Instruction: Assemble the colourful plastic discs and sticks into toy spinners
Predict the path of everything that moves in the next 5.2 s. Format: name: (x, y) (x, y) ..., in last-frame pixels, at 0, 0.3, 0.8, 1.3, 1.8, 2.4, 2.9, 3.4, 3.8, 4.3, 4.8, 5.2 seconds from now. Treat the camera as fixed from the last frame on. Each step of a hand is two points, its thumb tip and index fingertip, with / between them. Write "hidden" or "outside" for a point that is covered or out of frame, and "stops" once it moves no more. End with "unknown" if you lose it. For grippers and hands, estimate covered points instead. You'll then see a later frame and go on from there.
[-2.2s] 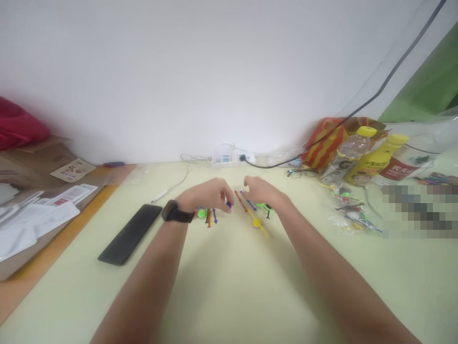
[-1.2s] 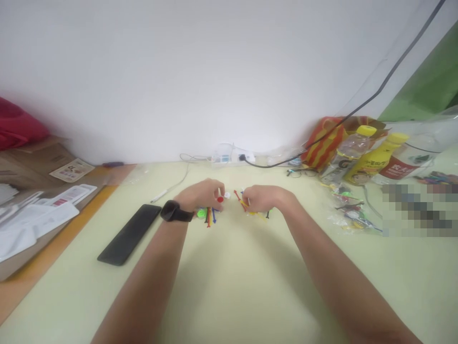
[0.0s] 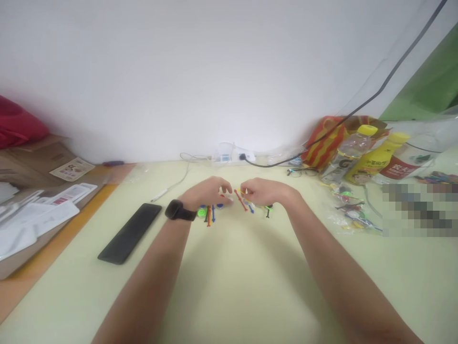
yellow plastic disc: (243, 192) (242, 183) (237, 177) (238, 207) (227, 205) stops
yellow plastic stick: (243, 194) (238, 186) (239, 180) (243, 189) (247, 199) (247, 199) (247, 199) (247, 199) hidden hidden hidden hidden
green plastic disc: (260, 203) (260, 203) (260, 203) (260, 203) (249, 199) (237, 194) (236, 189) (237, 175) (228, 214) hidden hidden hidden
green plastic stick: hidden (262, 204) (262, 204) (262, 204) (265, 206) (251, 197) (238, 189) (240, 174) (250, 203) stops
black plastic disc: (269, 205) (269, 205) (269, 205) (269, 205) (269, 205) (269, 205) (269, 205) (269, 205) (269, 205) (271, 204) (233, 191) (230, 199)
black plastic stick: (268, 211) (268, 211) (268, 211) (268, 211) (268, 211) (268, 211) (268, 211) (268, 211) (268, 211) (273, 206) (235, 189) (240, 176)
left hand: (232, 202)/(230, 195) (235, 185)/(234, 184) (241, 182)/(241, 180) (239, 211)/(239, 208) (220, 207)/(226, 194) (222, 208)/(225, 197) (226, 204)/(227, 190) (243, 185)/(239, 184) (230, 221)/(230, 218) (222, 212)/(225, 205) (236, 197)/(240, 188) (235, 204)/(232, 204)
right hand: (250, 199)/(246, 200) (245, 187)/(245, 190) (241, 180)/(240, 180) (249, 194)/(248, 190) (266, 203)/(259, 198) (236, 201)/(236, 197) (238, 193)/(237, 188) (240, 178)/(240, 179) (244, 192)/(247, 184) (274, 207)/(269, 203) (237, 192)/(239, 190) (241, 184)/(236, 186)

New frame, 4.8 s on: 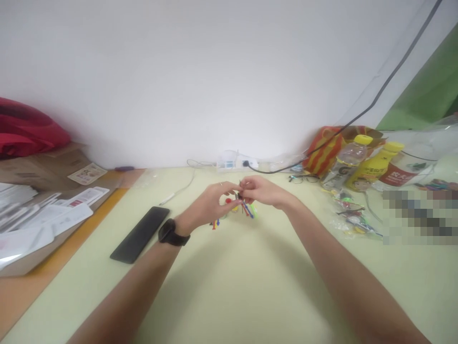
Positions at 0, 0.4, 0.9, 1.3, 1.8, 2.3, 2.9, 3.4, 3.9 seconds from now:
green plastic stick: (253, 208) (253, 208) (253, 208) (248, 202) (240, 217) (237, 216) stops
black plastic disc: (238, 194) (236, 202) (233, 213) stops
black plastic stick: (240, 192) (244, 181) (250, 206) (250, 211) (243, 218) hidden hidden (239, 216) hidden
red plastic stick: (245, 204) (245, 204) (245, 204) (241, 207) (237, 213) hidden hidden hidden hidden
blue plastic stick: (248, 210) (248, 210) (248, 210) (246, 211) (242, 214) (239, 218) hidden hidden hidden
yellow plastic disc: hidden hidden hidden hidden (201, 201) (203, 199) (207, 195) (211, 192) (205, 193)
left hand: (241, 200)/(245, 192) (240, 207)/(237, 206) (235, 218)/(238, 213) (231, 211)/(235, 199) (203, 196)/(199, 191) (213, 203)/(210, 205) (225, 199)/(228, 205) (204, 191)/(208, 188) (209, 193)/(204, 201)
right hand: (242, 195)/(243, 194) (245, 188)/(241, 190) (248, 197)/(249, 192) (242, 206)/(244, 199) (238, 208)/(235, 204) (238, 207)/(233, 204) (232, 202)/(230, 206) (236, 203)/(234, 199) (236, 203)/(233, 200)

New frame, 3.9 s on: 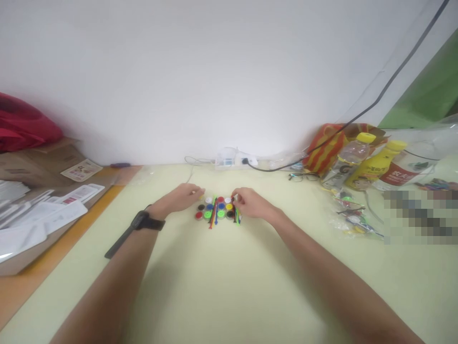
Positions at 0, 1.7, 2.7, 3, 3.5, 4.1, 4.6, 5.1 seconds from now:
clear bag of spinner parts: (348, 201) (314, 195) (290, 177) (283, 181) (301, 160) (283, 160) hidden hidden
black plastic disc: hidden hidden hidden hidden (264, 193) (264, 193) (262, 183) (260, 173)
black plastic stick: hidden hidden hidden hidden (264, 192) (264, 192) (273, 195) (263, 175)
red plastic disc: hidden hidden (293, 186) (289, 197) (281, 215) stops
red plastic stick: hidden hidden (290, 189) (287, 200) (284, 216) stops
blue plastic disc: hidden hidden (288, 174) (280, 182) (285, 205) stops
yellow plastic disc: hidden hidden (273, 186) (270, 195) (265, 189) stops
left hand: (207, 192)/(202, 200) (210, 198)/(211, 188) (226, 203)/(226, 204) (226, 205)/(226, 205) (227, 206)/(228, 205) (229, 208)/(228, 210) (230, 208)/(226, 215) (257, 190)/(260, 178)
right hand: (235, 202)/(232, 199) (316, 189)/(323, 189) (287, 167)/(294, 170) (281, 173)/(286, 175) (315, 152)/(312, 150) (285, 164)/(284, 166) (280, 199)/(276, 197) (257, 181)/(267, 178)

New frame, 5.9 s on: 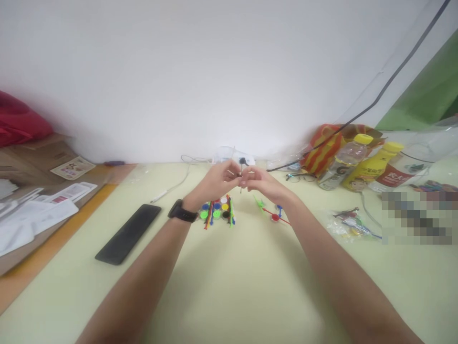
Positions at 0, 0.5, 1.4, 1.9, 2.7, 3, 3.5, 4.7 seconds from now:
black plastic disc: (240, 175) (240, 183) (240, 198) stops
black plastic stick: (241, 179) (249, 175) (271, 198) stops
green plastic disc: (261, 204) (261, 204) (252, 186) (248, 177) (252, 184) (250, 190) (248, 198) (248, 198)
green plastic stick: (260, 205) (260, 205) (253, 190) (250, 178) (254, 179) (259, 194) (262, 200) (262, 200)
red plastic disc: (276, 217) (276, 217) (276, 217) (276, 217) (276, 217) (276, 217) (277, 217) (249, 183)
red plastic stick: (278, 218) (278, 218) (278, 218) (278, 218) (278, 218) (278, 218) (279, 218) (250, 185)
left hand: (245, 181)/(242, 177) (245, 188)/(242, 187) (247, 188)/(248, 183) (253, 182)/(249, 178) (251, 190)/(251, 189) (258, 204)/(257, 203) (244, 199)/(247, 192) (249, 189)/(252, 188)
right hand: (243, 185)/(244, 179) (250, 183)/(246, 184) (256, 186)/(252, 181) (251, 181)/(248, 179) (253, 187)/(250, 186) (263, 195)/(258, 190) (278, 220)/(278, 216) (251, 189)/(247, 187)

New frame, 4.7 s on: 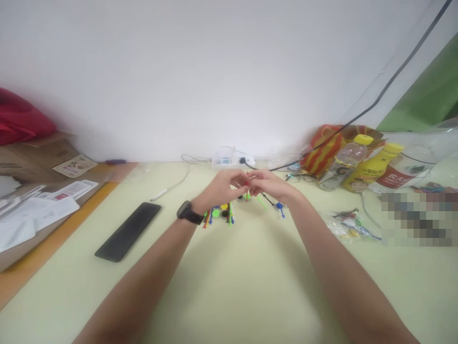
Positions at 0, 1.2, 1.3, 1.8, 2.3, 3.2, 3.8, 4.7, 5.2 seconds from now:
red plastic disc: (248, 183) (242, 206) (242, 204) (238, 203) stops
red plastic stick: (249, 184) (255, 200) stops
blue plastic disc: (280, 205) (280, 206) (276, 203) (255, 189) (249, 196) (246, 203) stops
blue plastic stick: (281, 209) (283, 210) (286, 208) (255, 186) (255, 183) (258, 199) stops
white plastic disc: hidden hidden hidden (288, 204) (288, 204) (291, 197) (249, 176) (243, 211) (240, 209)
white plastic stick: hidden hidden hidden (289, 205) (289, 205) (291, 197) (251, 174) (257, 197) (257, 197)
left hand: (248, 188)/(251, 187) (244, 208)/(246, 201) (243, 207)/(245, 201) (251, 192)/(254, 185) (251, 200)/(251, 200) (251, 195)/(251, 190) (252, 186)/(252, 185) (245, 214)/(242, 201) (245, 213)/(246, 198)
right hand: (250, 188)/(246, 186) (282, 209)/(284, 206) (282, 208)/(284, 205) (256, 190)/(255, 187) (259, 189)/(252, 186) (289, 198)/(291, 198) (252, 182)/(251, 180) (273, 191)/(277, 189) (273, 189)/(276, 187)

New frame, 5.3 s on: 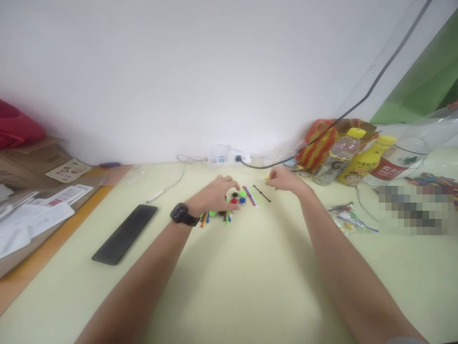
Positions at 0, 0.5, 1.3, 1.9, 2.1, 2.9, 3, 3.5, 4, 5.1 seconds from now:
clear bag of spinner parts: (348, 219) (348, 219) (348, 219) (348, 219) (348, 219) (348, 219) (348, 219) (348, 219) (348, 219) (315, 213)
black plastic stick: (262, 193) (262, 193) (262, 193) (262, 193) (261, 197) (257, 211) (256, 212) (254, 211) stops
green plastic stick: (257, 195) (257, 195) (257, 195) hidden hidden (253, 209) (253, 210) (250, 210) stops
red plastic stick: (249, 197) (249, 197) (249, 197) (249, 197) (249, 199) (248, 205) (248, 206) hidden hidden (246, 206)
yellow plastic disc: (268, 182) (255, 173) (248, 187) (247, 213) (246, 212) (242, 208) stops
yellow plastic stick: (270, 183) (255, 176) (250, 170) (259, 196) (259, 198) (255, 210) (254, 210) (252, 210) hidden (250, 209)
left hand: (240, 209)/(242, 194) (244, 192)/(246, 181) (251, 192)/(248, 192) (250, 219)/(249, 215) (250, 213)/(251, 205) (244, 203)/(245, 195) (241, 200)/(242, 195) (241, 197)/(242, 199) (238, 194)/(240, 193) (230, 186)/(231, 187)
right hand: (266, 184)/(271, 183) (255, 182)/(254, 178) (249, 177)/(254, 179) (254, 191)/(260, 184) (249, 198)/(256, 184) (245, 206)/(245, 197) (245, 205)/(245, 196) (249, 203)/(244, 195) (250, 200)/(244, 192) (324, 200)/(331, 208)

